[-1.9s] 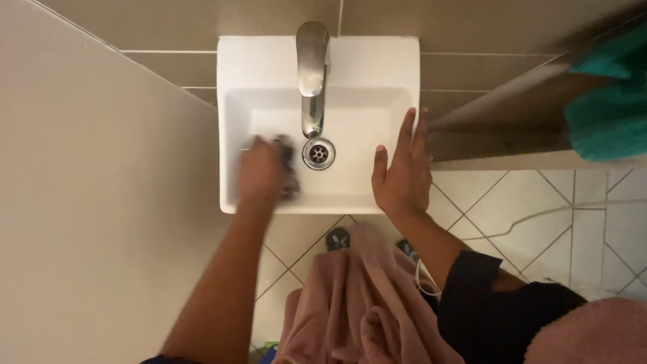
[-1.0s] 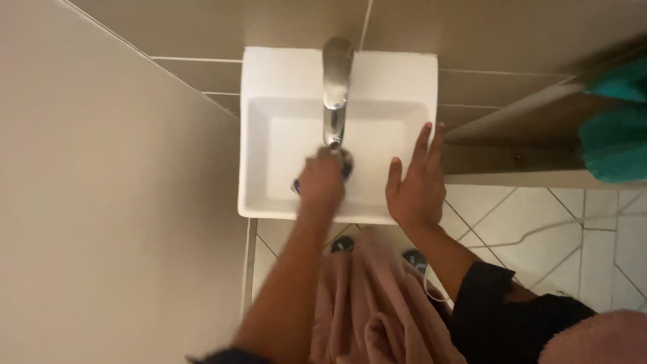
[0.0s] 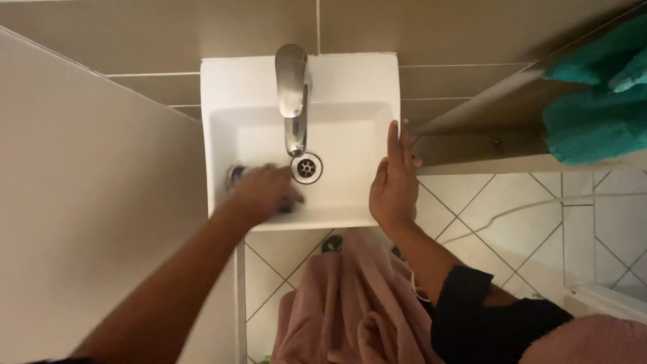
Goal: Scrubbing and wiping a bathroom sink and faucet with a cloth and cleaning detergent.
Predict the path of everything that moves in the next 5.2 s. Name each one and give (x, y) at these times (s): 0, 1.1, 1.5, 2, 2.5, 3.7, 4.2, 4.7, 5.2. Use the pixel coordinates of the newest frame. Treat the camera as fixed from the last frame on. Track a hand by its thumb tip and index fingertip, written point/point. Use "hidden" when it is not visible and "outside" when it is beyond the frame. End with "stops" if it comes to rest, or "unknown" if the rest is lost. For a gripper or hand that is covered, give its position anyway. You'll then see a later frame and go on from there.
blue and white striped cloth: (261, 189) (323, 190) (260, 188) (299, 189) (282, 166) (285, 179) (281, 180) (280, 179) (281, 174)
left hand: (295, 204)/(304, 203) (366, 200)/(366, 194) (295, 200)/(300, 199) (335, 206)/(341, 200) (307, 146)/(295, 139) (325, 175)/(321, 164) (310, 174)/(309, 171) (316, 169)/(317, 158) (314, 165)/(321, 159)

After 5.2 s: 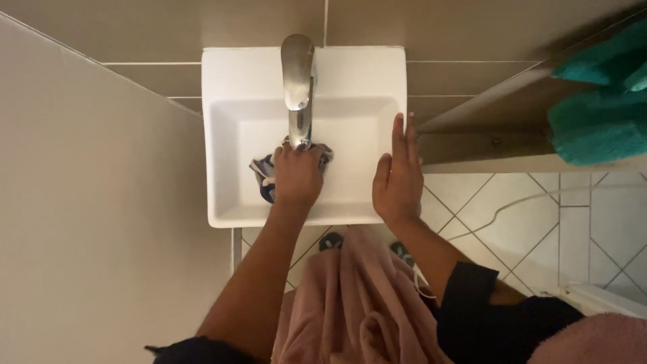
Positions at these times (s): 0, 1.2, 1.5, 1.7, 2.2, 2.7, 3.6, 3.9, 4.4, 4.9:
blue and white striped cloth: (280, 172) (282, 182) (241, 147) (240, 151) (251, 174) (253, 184) (244, 157) (269, 179) (307, 183) (267, 172)
left hand: (313, 164)/(320, 158) (306, 179)/(314, 172) (283, 165)/(279, 161) (284, 161)/(286, 160) (285, 174)/(289, 175) (289, 180)/(288, 183) (286, 166)/(283, 163) (292, 183)/(299, 179) (342, 174)/(348, 168) (290, 143)/(282, 132)

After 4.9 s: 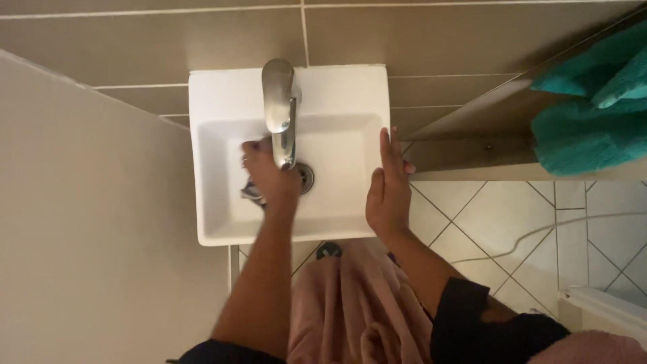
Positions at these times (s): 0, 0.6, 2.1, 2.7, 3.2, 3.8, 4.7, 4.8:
blue and white striped cloth: (261, 182) (324, 191) (363, 124) (349, 198) (231, 208) (347, 197) (184, 148) (182, 147)
left hand: (283, 153)/(275, 142) (353, 183)/(360, 179) (387, 118)/(395, 107) (376, 236)/(381, 246) (237, 243)/(253, 246) (375, 226)/(379, 231) (231, 151)/(229, 148) (233, 145)/(234, 138)
right hand: (383, 170)/(386, 129) (398, 167)/(402, 130) (458, 156)/(441, 136) (441, 155)/(420, 133) (426, 165)/(410, 142) (411, 154)/(409, 129) (361, 190)/(373, 160) (362, 190)/(373, 160)

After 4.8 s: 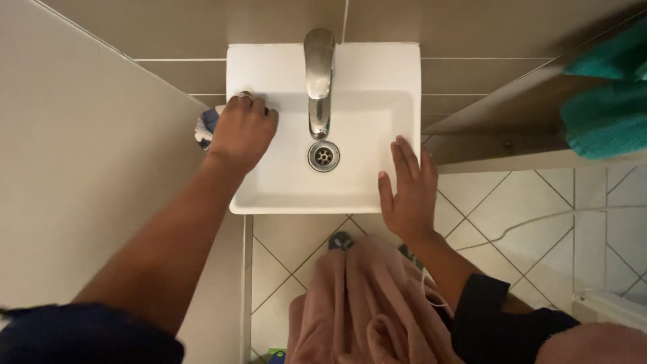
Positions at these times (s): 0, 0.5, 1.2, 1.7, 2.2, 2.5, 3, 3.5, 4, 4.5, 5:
blue and white striped cloth: (213, 125) (228, 178) (227, 153) (230, 193) (368, 202) (276, 198) (353, 202) (392, 142) (381, 171) (322, 159) (317, 155)
left hand: (261, 125)/(261, 119) (278, 180)/(277, 182) (277, 166)/(277, 164) (293, 177)/(284, 182) (384, 177)/(373, 173) (307, 174)/(299, 172) (373, 168)/(364, 171) (378, 105)/(358, 111) (375, 145)/(377, 134) (312, 124)/(296, 112) (339, 126)/(332, 118)
right hand: (386, 173)/(398, 143) (388, 172)/(399, 141) (391, 172)/(402, 141) (395, 170)/(400, 137) (439, 154)/(446, 119) (421, 149)/(436, 116) (436, 147)/(454, 118) (454, 140)/(471, 115) (429, 140)/(443, 117) (398, 145)/(414, 119) (400, 146)/(407, 121)

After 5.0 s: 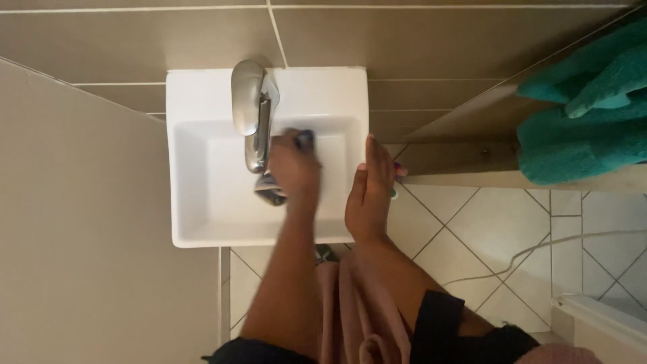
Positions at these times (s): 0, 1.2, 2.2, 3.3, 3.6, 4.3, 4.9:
blue and white striped cloth: (283, 172) (310, 155) (223, 192) (242, 160) (240, 205) (251, 159) (278, 167)
left hand: (304, 141)/(297, 133) (344, 148)/(344, 144) (273, 207)/(269, 197) (241, 148)/(227, 145) (244, 176)/(232, 175) (216, 138)/(209, 130) (309, 147)/(300, 141)
right hand: (363, 165)/(370, 138) (369, 169)/(370, 139) (359, 172)/(371, 144) (345, 177)/(366, 144) stops

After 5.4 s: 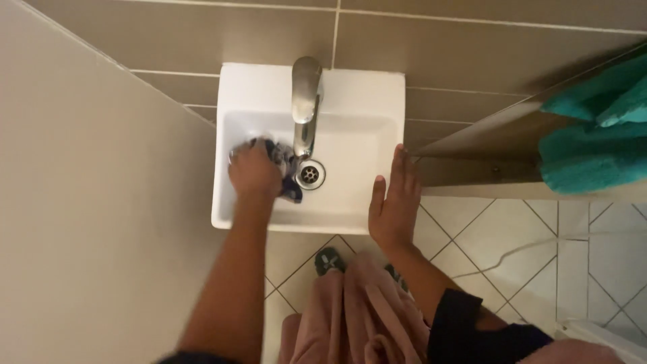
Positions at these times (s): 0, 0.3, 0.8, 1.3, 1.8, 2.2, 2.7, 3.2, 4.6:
blue and white striped cloth: (278, 169) (294, 165) (295, 182) (301, 167) (313, 195) (321, 184) (351, 170) (261, 142) (280, 175)
left hand: (274, 163)/(264, 145) (314, 155)/(298, 145) (285, 172)/(281, 150) (262, 154)/(270, 134) (259, 184)/(270, 170) (280, 178)/(295, 160) (292, 186)/(317, 178) (258, 140)/(246, 127) (256, 164)/(258, 153)
right hand: (381, 178)/(400, 148) (383, 176)/(400, 148) (385, 176)/(402, 146) (389, 177)/(409, 146) (367, 175)/(388, 132) (353, 170)/(352, 172) (345, 191)/(342, 173) (366, 164)/(358, 157) (302, 111)/(326, 61)

